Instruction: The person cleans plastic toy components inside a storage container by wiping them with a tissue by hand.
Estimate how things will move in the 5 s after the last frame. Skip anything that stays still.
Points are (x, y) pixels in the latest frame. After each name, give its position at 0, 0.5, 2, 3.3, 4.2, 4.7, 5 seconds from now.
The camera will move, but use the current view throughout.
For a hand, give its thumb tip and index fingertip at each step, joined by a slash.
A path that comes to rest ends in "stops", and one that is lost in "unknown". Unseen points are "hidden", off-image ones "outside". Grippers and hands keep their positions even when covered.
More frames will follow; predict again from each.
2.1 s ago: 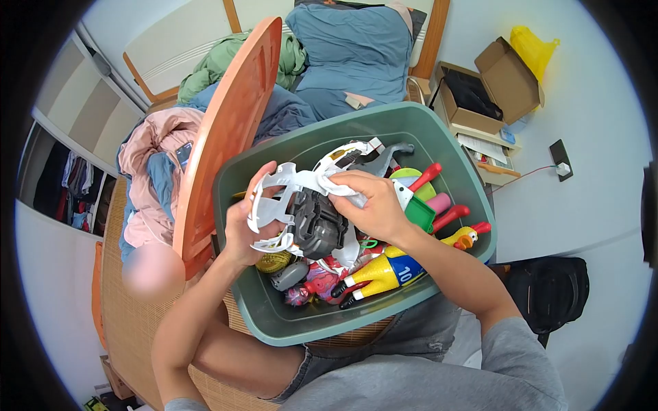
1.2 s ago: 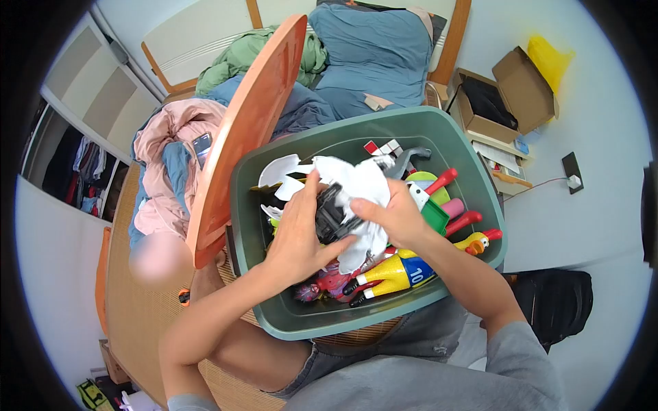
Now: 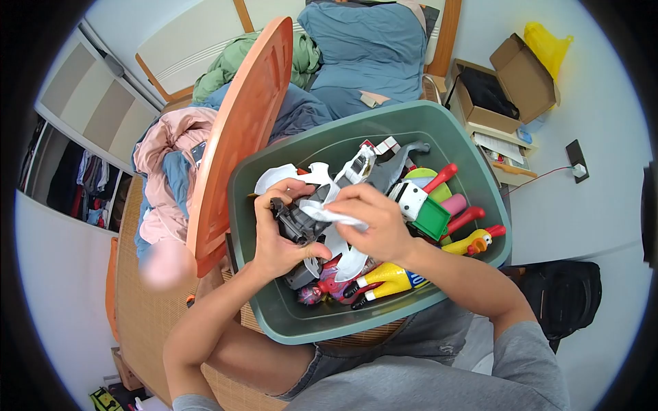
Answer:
white and dark gray plastic robot toy: (308, 218) (317, 222) (319, 223) (324, 215) (330, 214) (328, 214) (324, 208)
white tissue: (331, 214) (342, 217) (343, 219) (346, 216) (347, 213) (343, 217) (349, 201)
left hand: (331, 262)/(289, 199) (336, 246)/(312, 211) (333, 253)/(327, 207) (329, 263)/(351, 243) (332, 265)/(352, 239) (331, 260)/(353, 242) (344, 252)/(367, 246)
right hand: (340, 225)/(332, 209) (340, 222)/(333, 208) (337, 225)/(331, 208) (348, 222)/(341, 210) (351, 217)/(339, 202) (348, 218)/(340, 205) (351, 210)/(347, 194)

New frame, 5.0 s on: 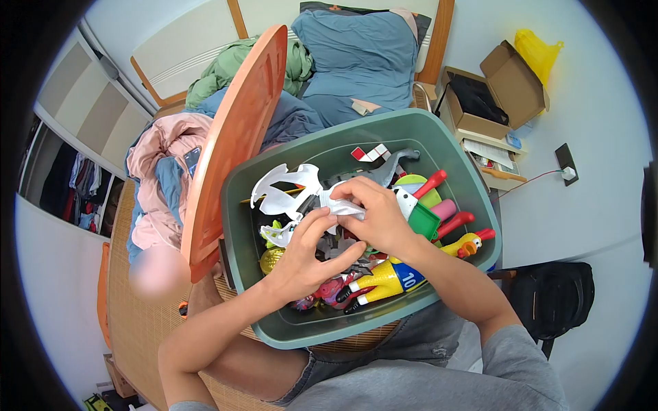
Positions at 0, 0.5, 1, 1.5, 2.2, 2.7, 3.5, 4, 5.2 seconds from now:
white tissue: (341, 207) (338, 199) (336, 234) (338, 228) (337, 220) (339, 212) (336, 212) stops
left hand: (337, 256)/(359, 250) (333, 250)/(360, 240) (330, 248)/(360, 243) (332, 250)/(359, 243) (321, 257)/(352, 235) (320, 261)/(351, 239) unknown
right hand: (343, 215)/(339, 200) (347, 208)/(340, 193) (339, 242)/(330, 227) (338, 236)/(331, 222) (335, 230)/(325, 217) (342, 217)/(333, 206) (347, 216)/(339, 210) stops

